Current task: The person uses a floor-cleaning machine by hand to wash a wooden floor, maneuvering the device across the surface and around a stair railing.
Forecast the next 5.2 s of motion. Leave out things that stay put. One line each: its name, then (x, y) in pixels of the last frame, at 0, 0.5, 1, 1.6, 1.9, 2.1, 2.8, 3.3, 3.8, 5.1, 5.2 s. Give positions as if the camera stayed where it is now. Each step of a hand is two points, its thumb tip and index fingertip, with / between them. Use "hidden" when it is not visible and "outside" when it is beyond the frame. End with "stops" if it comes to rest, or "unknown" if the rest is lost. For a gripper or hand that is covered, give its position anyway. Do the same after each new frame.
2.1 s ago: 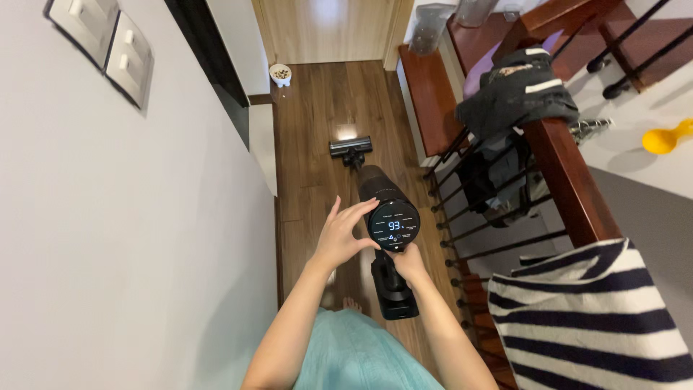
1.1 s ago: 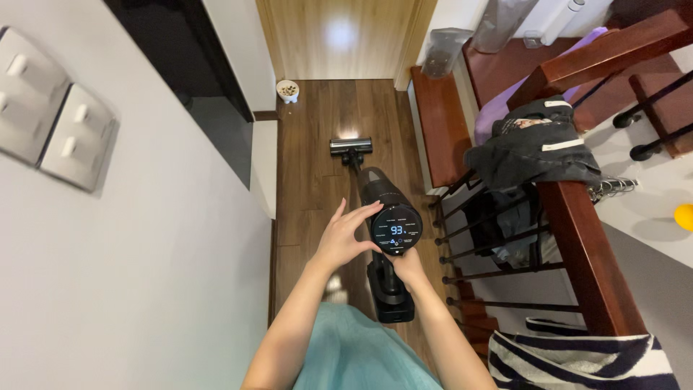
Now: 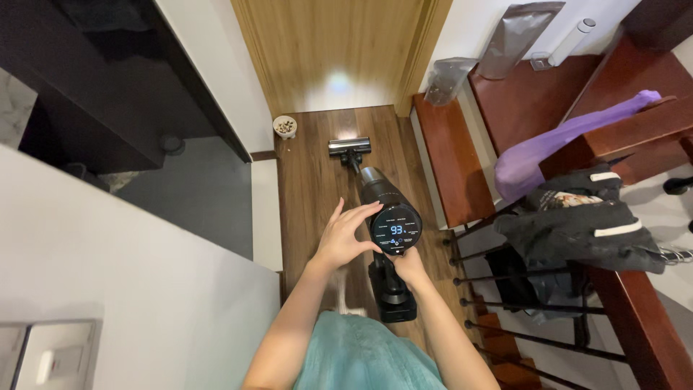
black cordless stick floor cleaner: (389, 214) (383, 189) (380, 162) (377, 153) (377, 150) (376, 152) (372, 186) (374, 223) (398, 282) (390, 243) (387, 231)
left hand: (380, 253)/(379, 206) (375, 219)/(373, 176) (373, 187)/(371, 144) (372, 174)/(369, 133) (370, 170)/(368, 129) (369, 172)/(367, 131) (364, 214)/(360, 172) (362, 263)/(359, 216) (389, 338)/(387, 287) (377, 284)/(385, 235) (373, 268)/(382, 220)
right hand: (385, 253)/(383, 244) (379, 226)/(380, 215) (378, 204)/(378, 191) (377, 195)/(377, 183) (375, 191)/(377, 179) (374, 192)/(376, 180) (372, 225)/(373, 213) (372, 260)/(371, 248) (389, 311)/(389, 294) (378, 277)/(379, 261) (374, 264)/(374, 248)

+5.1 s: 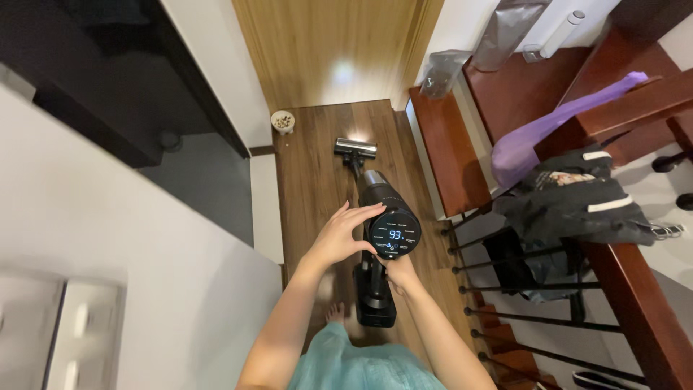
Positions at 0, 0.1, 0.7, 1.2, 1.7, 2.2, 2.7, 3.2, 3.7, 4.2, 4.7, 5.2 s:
black cordless stick floor cleaner: (387, 218) (384, 207) (385, 164) (386, 145) (385, 144) (387, 146) (385, 176) (390, 222) (414, 289) (435, 355) outside outside
left hand: (376, 253)/(382, 206) (372, 238)/(379, 193) (375, 187)/(379, 147) (382, 164)/(379, 125) (380, 160)/(378, 122) (381, 164)/(382, 126) (377, 200)/(382, 160) (380, 257)/(387, 213) (412, 343)/(414, 294) outside/(441, 385) outside outside
right hand: (376, 254)/(377, 240) (372, 242)/(372, 228) (377, 206)/(377, 194) (384, 187)/(382, 181) (383, 186)/(381, 178) (380, 187)/(381, 176) (375, 215)/(376, 206) (378, 257)/(378, 245) (399, 317)/(397, 303) (430, 381)/(430, 360) outside outside

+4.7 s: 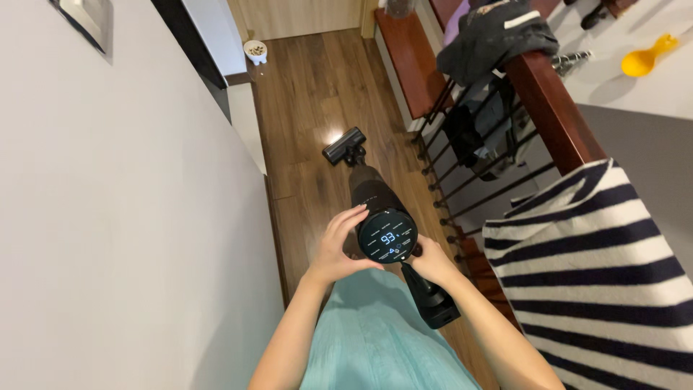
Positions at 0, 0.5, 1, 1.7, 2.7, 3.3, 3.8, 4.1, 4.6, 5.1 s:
black cordless stick floor cleaner: (381, 220) (376, 201) (377, 178) (371, 167) (369, 148) (379, 138) (371, 144) (357, 155) (347, 176) (358, 171)
left hand: (382, 270)/(366, 212) (364, 239)/(342, 185) (357, 192)/(355, 157) (366, 202)/(359, 139) (355, 168)/(364, 121) (365, 152)/(384, 109) (355, 162)/(368, 113) (351, 179)/(346, 126) (352, 211)/(317, 162) (361, 202)/(329, 159)
right hand: (404, 256)/(403, 244) (382, 243)/(384, 223) (364, 212)/(368, 200) (351, 195)/(346, 184) (349, 177)/(344, 166) (352, 158)/(353, 148) (343, 177)/(346, 165) (338, 197)/(336, 188) (334, 224)/(342, 203) (360, 218)/(370, 184)

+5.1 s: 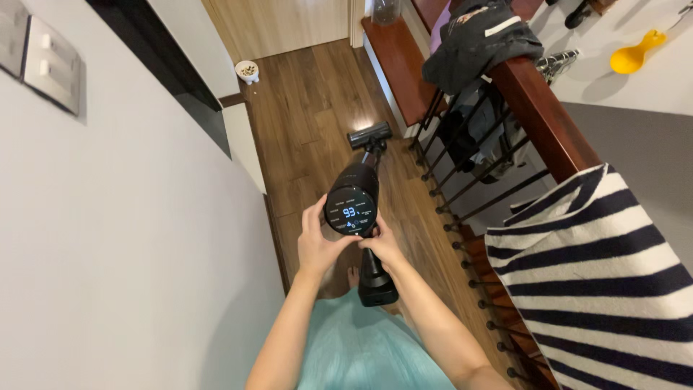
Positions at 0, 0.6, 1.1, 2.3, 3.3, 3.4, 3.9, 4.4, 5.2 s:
black cordless stick floor cleaner: (354, 202) (351, 171) (344, 142) (328, 74) (321, 14) (322, 16) (321, 22) (333, 42) (344, 65)
left hand: (360, 238)/(324, 197) (352, 201)/(326, 159) (345, 166)/(319, 124) (324, 85)/(306, 44) (317, 18)/outside (318, 19)/outside (314, 23)/outside (324, 39)/(311, 0) (342, 70)/(324, 28)
right hand: (360, 246)/(368, 210) (353, 216)/(357, 198) (348, 189)/(351, 171) (332, 124)/(334, 112) (321, 66)/(326, 51) (322, 69)/(327, 55) (325, 74)/(328, 61) (335, 98)/(338, 88) (350, 114)/(353, 104)

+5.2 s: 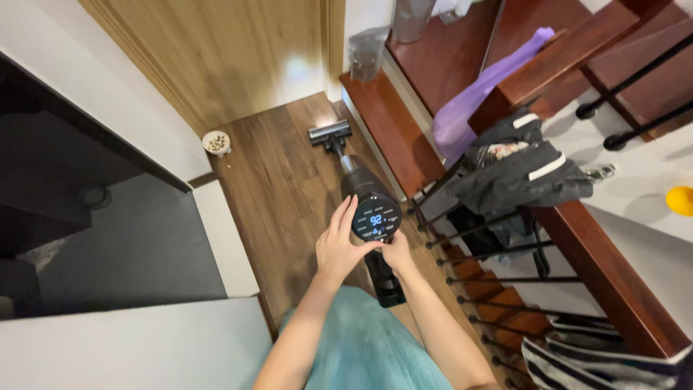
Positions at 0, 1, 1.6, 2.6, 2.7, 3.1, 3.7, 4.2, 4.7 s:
black cordless stick floor cleaner: (370, 207) (347, 167) (348, 158) (348, 151) (347, 152) (349, 162) (366, 202) (362, 202) (340, 177)
left hand: (382, 247)/(352, 198) (361, 196)/(328, 153) (356, 185)/(332, 137) (355, 177)/(334, 129) (355, 178)/(334, 130) (359, 189)/(333, 142) (378, 240)/(346, 185) (366, 235)/(329, 180) (328, 194)/(322, 143)
right hand: (376, 242)/(377, 228) (364, 205)/(362, 189) (359, 198)/(358, 184) (357, 192)/(358, 178) (356, 191)/(357, 177) (359, 201)/(360, 188) (372, 240)/(373, 222) (360, 246)/(363, 228) (319, 209)/(326, 195)

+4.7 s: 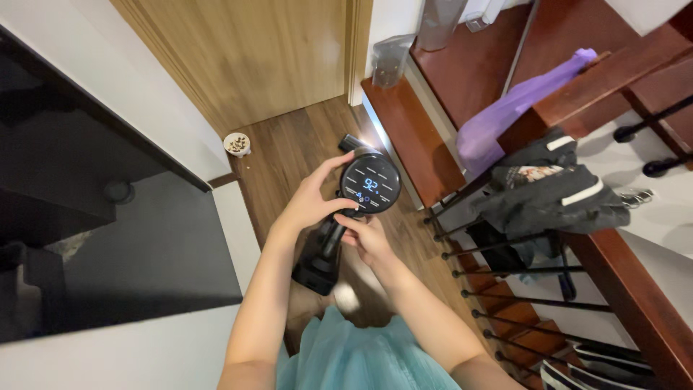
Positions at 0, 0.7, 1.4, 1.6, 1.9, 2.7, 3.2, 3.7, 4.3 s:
black cordless stick floor cleaner: (364, 188) (356, 163) (336, 161) (325, 174) (316, 193) (318, 270) (328, 249) (328, 202) (337, 177)
left hand: (354, 207)/(349, 156) (305, 205)/(313, 177) (294, 202)/(299, 174) (279, 212)/(286, 185) (271, 231)/(278, 205) (290, 327)/(285, 301) (310, 303)/(303, 285) (294, 247)/(293, 222) (295, 215)/(299, 193)
right hand: (340, 218)/(347, 204) (328, 182)/(324, 180) (328, 183)/(359, 132) (320, 197)/(343, 147) (314, 215)/(334, 166) (330, 302)/(327, 245) (340, 281)/(332, 229) (332, 229)/(340, 182) (338, 201)/(352, 157)

